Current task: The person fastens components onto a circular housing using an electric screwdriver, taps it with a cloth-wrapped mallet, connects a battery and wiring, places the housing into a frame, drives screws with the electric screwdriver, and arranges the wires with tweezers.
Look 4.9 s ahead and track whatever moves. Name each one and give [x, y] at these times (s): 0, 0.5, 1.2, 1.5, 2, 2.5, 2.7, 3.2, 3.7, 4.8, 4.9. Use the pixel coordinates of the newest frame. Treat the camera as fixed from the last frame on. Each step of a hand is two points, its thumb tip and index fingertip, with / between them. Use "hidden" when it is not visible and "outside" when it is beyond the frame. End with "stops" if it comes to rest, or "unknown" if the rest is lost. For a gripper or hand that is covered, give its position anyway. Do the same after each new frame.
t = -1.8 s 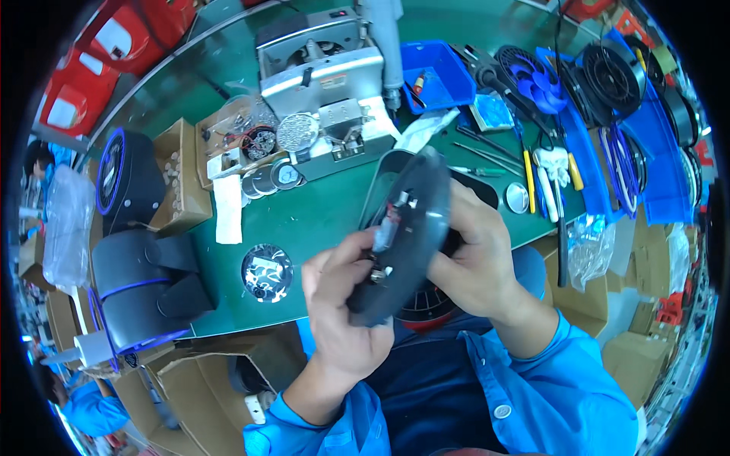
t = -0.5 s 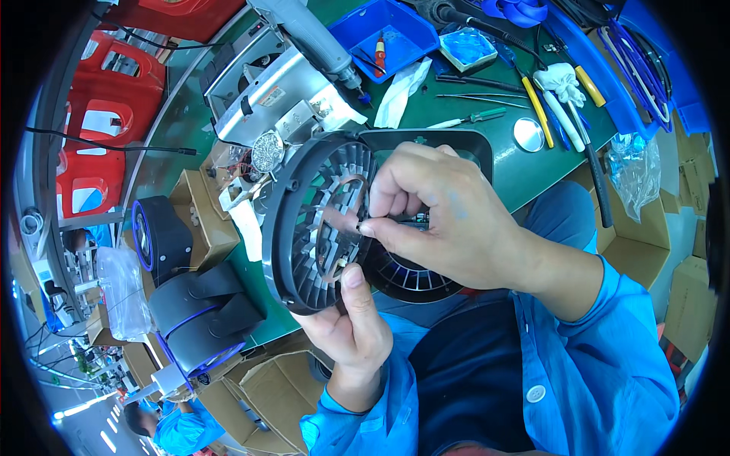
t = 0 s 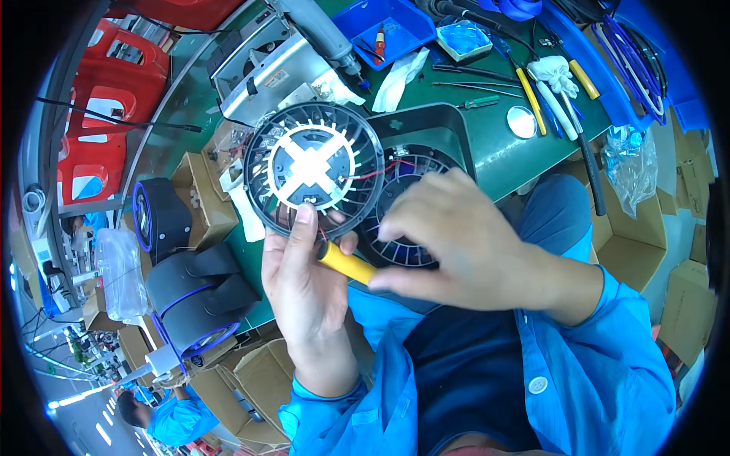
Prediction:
round black fan grille with circuit board: [313, 170] [313, 176] [344, 195] [370, 212] [331, 221] [342, 215] [347, 215] [343, 214] [348, 217] [379, 209] [388, 205]
yellow cylindrical battery with wires: [347, 263] [378, 252] [407, 214] [416, 207] [399, 211] [407, 210] [405, 210] [422, 212] [415, 212] [429, 211] [431, 211]
left hand: [293, 212]/[294, 190] [315, 218]/[307, 192] [369, 230]/[325, 218] [369, 235]/[333, 218] [363, 245]/[343, 216] [365, 237]/[335, 205] [365, 235]/[334, 202] [362, 233]/[331, 193] [361, 233]/[329, 194] [375, 226]/[338, 187] [381, 224]/[342, 184]
right hand: [389, 260]/[394, 233] [403, 272]/[396, 241] [438, 226]/[427, 216] [426, 231]/[422, 214] [425, 292]/[415, 227] [437, 289]/[426, 223] [429, 286]/[420, 226] [427, 262]/[422, 180] [427, 258]/[422, 192] [432, 171]/[435, 155] [429, 175]/[430, 159]

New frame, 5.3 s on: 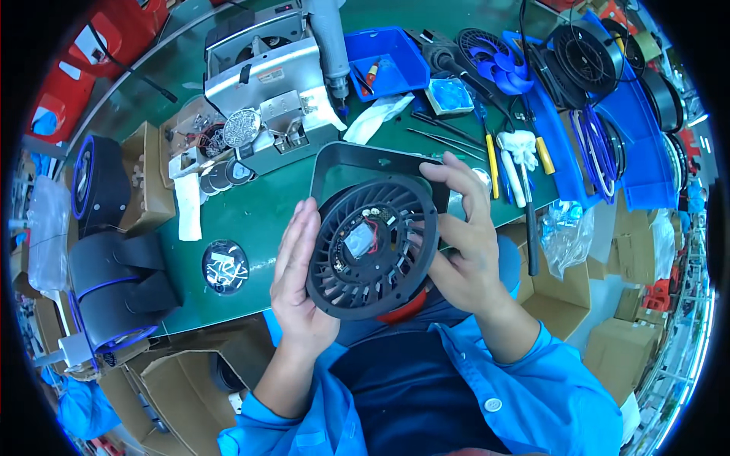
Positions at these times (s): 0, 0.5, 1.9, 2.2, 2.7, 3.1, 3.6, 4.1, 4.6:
left hand: [347, 265]/[315, 210] [350, 265]/[318, 210] [372, 321]/[302, 204] [381, 327]/[303, 210] [381, 330]/[295, 214] [380, 327]/[288, 207] unknown
right hand: [413, 245]/[412, 234] [406, 250]/[408, 230] [434, 215]/[436, 196] [440, 224]/[424, 207] [414, 228]/[415, 208] [416, 227]/[421, 207] [414, 227]/[418, 207] [419, 238]/[425, 207] [414, 237]/[435, 178]

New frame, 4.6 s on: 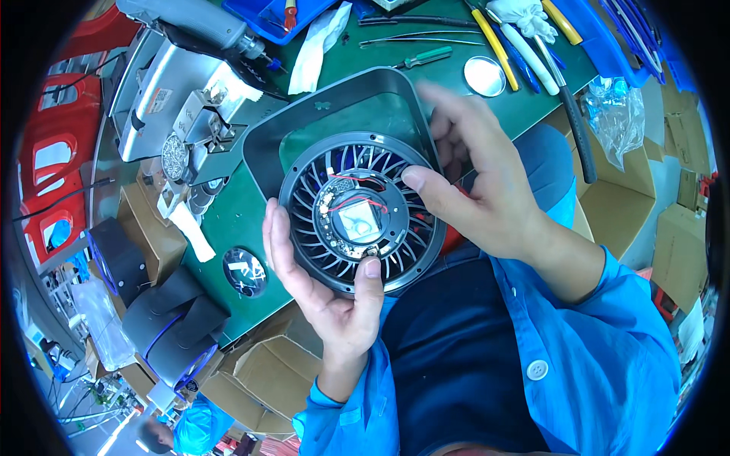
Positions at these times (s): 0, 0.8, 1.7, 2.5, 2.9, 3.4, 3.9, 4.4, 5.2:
round black fan grille with circuit board: [360, 214] [370, 238] [362, 244] [347, 231] [350, 229] [351, 227] [353, 233] [357, 226] [357, 226]
black fan housing with U-shaped frame: [351, 187] [358, 206] [354, 213] [336, 205] [338, 201] stops
grey electric screwdriver: [194, 21] [194, 21] [194, 21] [194, 21] [194, 21] [194, 21] [194, 21] outside [46, 207]
left hand: [374, 259]/[274, 212] [332, 251]/[281, 211] [340, 253]/[266, 210] [384, 275]/[299, 210] [385, 268]/[300, 209] [387, 267]/[300, 212] [390, 259]/[304, 216] [407, 248]/[322, 204] [403, 248]/[323, 202]
right hand: [413, 181]/[414, 96] [419, 200]/[421, 104] [408, 187]/[411, 88] [417, 188]/[379, 178] [409, 183]/[368, 162] [402, 183]/[355, 139] [385, 144]/[352, 81] outside unknown

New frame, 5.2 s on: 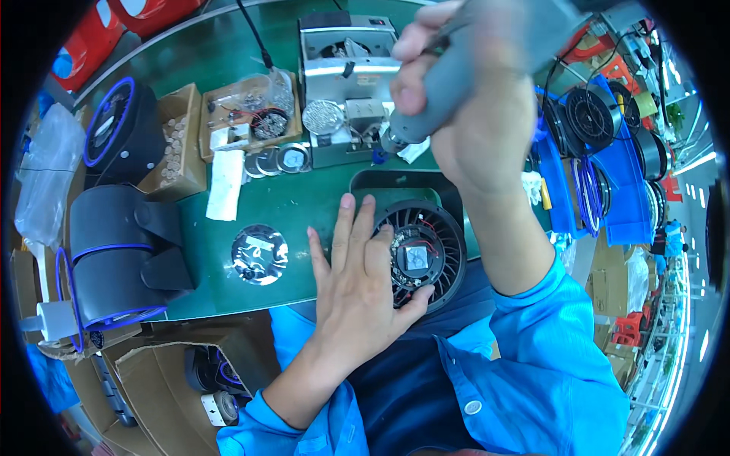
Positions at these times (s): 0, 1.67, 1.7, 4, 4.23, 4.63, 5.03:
grey electric screwdriver: [468, 66] [453, 68] [472, 78] [564, 163] [562, 165] [588, 220] [569, 265]
right hand: [473, 1]/[410, 13] [600, 58]/[413, 3] [608, 59]/[430, 14] [645, 203]/[535, 107] [641, 202]/[530, 110] [665, 228]/[600, 140] [673, 259]/[630, 201]

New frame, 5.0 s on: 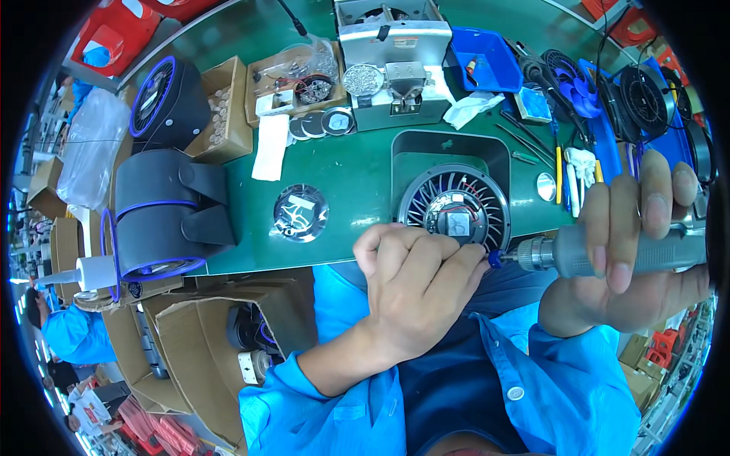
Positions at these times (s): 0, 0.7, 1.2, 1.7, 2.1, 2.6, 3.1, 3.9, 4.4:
grey electric screwdriver: [610, 249] [634, 245] [615, 139] [603, 130] [572, 62] [521, 42] [508, 189] [495, 260] [488, 41]
left hand: [469, 271]/[474, 252] [466, 274]/[450, 232] [461, 287]/[410, 195] [460, 280]/[406, 187] [440, 279]/[427, 169] [445, 278]/[424, 157] [445, 278]/[422, 155] [456, 278]/[419, 151] [453, 279]/[423, 155]

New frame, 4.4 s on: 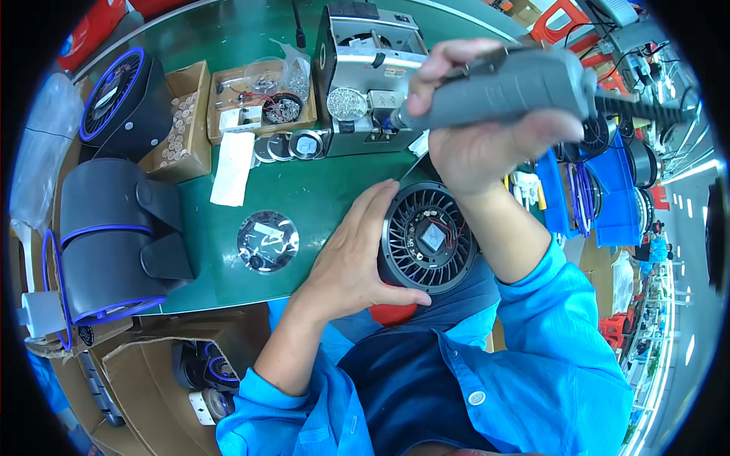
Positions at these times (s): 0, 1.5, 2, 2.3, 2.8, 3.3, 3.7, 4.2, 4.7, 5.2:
round black fan grille with circuit board: [430, 236] [425, 232] [428, 230] [428, 230] [428, 230] [428, 230] [428, 230] [428, 230] [428, 230] [411, 261]
black fan housing with U-shaped frame: [438, 221] [436, 217] [436, 216] [436, 216] [436, 216] [436, 216] [436, 216] [436, 216] [436, 216] [415, 246]
grey electric screwdriver: [496, 91] [565, 299] [564, 298] [553, 305] [508, 312] [527, 340] [619, 167] [424, 40] [457, 68] [457, 68]
left hand: [423, 298]/[392, 182] [413, 290]/[391, 184] [400, 317]/[406, 298] [398, 288]/[403, 276] [413, 283]/[415, 278] [412, 279]/[414, 275] [400, 240]/[397, 231] [349, 58]/[339, 57] [397, 311]/[359, 256] [408, 345]/[323, 216]
right hand: [588, 142]/[440, 37] [653, 336]/[588, 279] [639, 322]/[600, 279] [618, 328]/[569, 278] [527, 340]/[500, 293] [514, 368]/[500, 323] [666, 180]/[607, 97] [413, 3]/[413, 13] [475, 215]/[479, 189] [476, 219]/[478, 199]

